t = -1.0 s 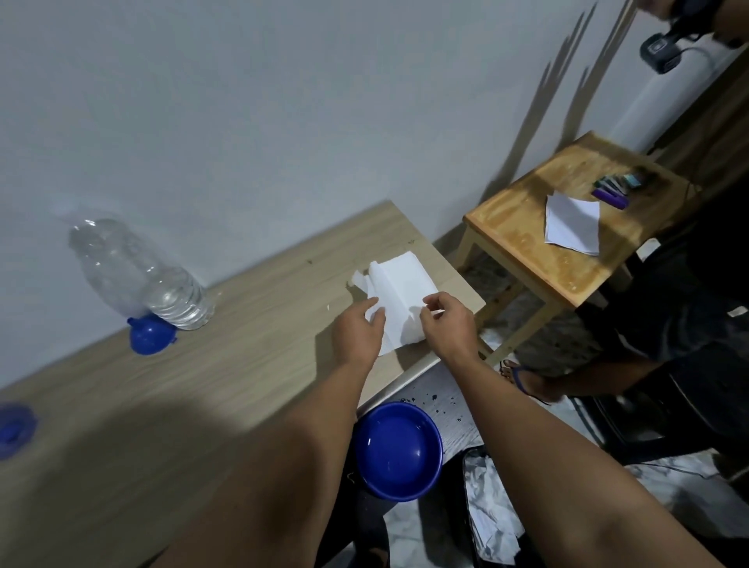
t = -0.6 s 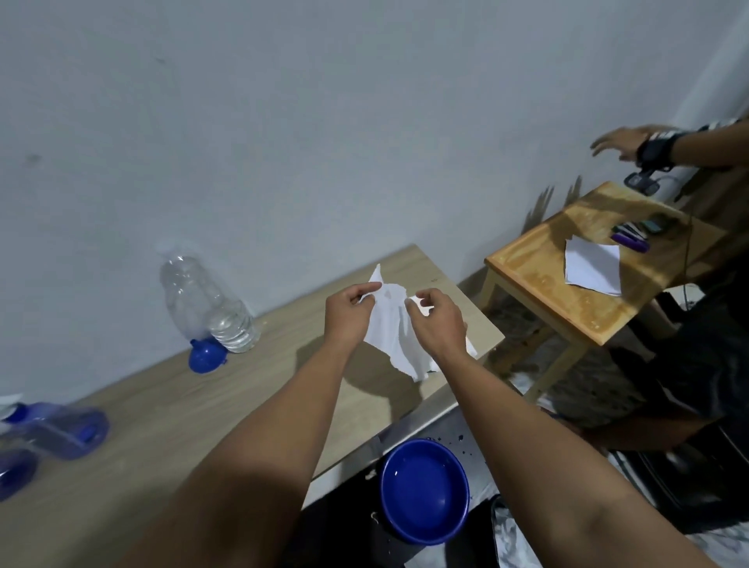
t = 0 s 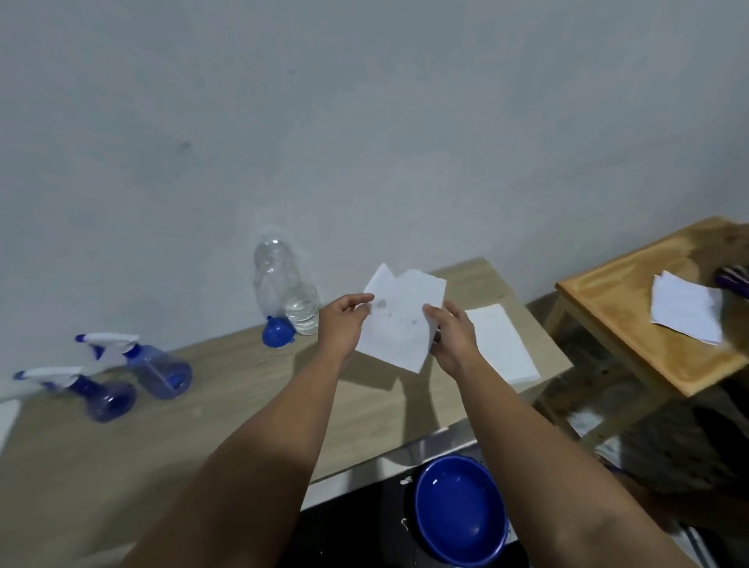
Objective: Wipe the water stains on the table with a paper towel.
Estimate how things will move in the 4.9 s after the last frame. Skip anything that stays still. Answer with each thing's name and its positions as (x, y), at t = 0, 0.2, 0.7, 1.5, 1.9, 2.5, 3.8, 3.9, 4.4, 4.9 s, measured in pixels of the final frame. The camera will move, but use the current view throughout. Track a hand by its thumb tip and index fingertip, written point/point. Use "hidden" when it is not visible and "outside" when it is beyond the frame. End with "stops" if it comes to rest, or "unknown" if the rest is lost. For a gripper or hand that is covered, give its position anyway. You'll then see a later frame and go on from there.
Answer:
white paper towel sheet: (400, 316) (331, 347) (133, 444) (73, 478) (79, 476) (130, 450) (359, 352) (379, 347) (389, 378) (295, 412)
left hand: (367, 309)/(373, 298) (288, 339)/(296, 324) (61, 475)/(81, 448) (46, 482)/(52, 454) (58, 486)/(64, 457) (113, 463)/(112, 439) (348, 359)/(341, 337) (370, 356)/(363, 333) (377, 393)/(369, 366) (279, 431)/(274, 402)
right hand: (423, 309)/(437, 306) (360, 319)/(371, 310) (181, 409)/(160, 406) (76, 479)/(104, 439) (79, 477)/(105, 436) (138, 449)/(151, 418) (365, 360)/(376, 329) (383, 352)/(395, 327) (396, 383)/(408, 360) (291, 436)/(320, 394)

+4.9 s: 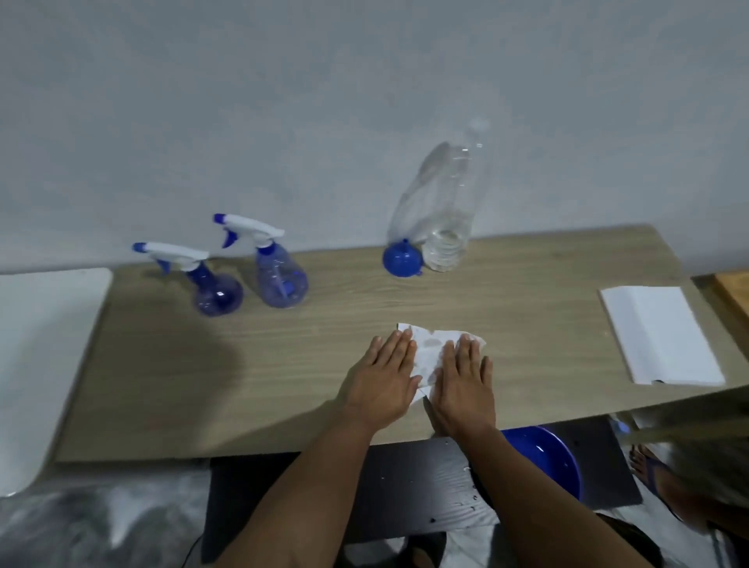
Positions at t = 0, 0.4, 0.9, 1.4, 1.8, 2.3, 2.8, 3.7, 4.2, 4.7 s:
white paper towel sheet: (431, 357) (261, 356) (138, 374) (145, 399) (225, 432) (503, 403) (533, 335) (508, 331) (525, 455) outside
left hand: (416, 375)/(406, 340) (241, 377)/(234, 346) (112, 394)/(119, 368) (125, 412)/(121, 382) (210, 445)/(203, 410) (499, 421)/(483, 383) (529, 343)/(514, 313) (504, 343)/(491, 314) (518, 461)/(525, 458) outside
right hand: (425, 382)/(456, 343) (268, 385)/(291, 339) (150, 377)/(161, 341) (156, 425)/(155, 371) (240, 450)/(240, 401) (514, 427)/(515, 382) (538, 348)/(546, 309) (515, 348)/(519, 311) (544, 462)/(525, 451) outside

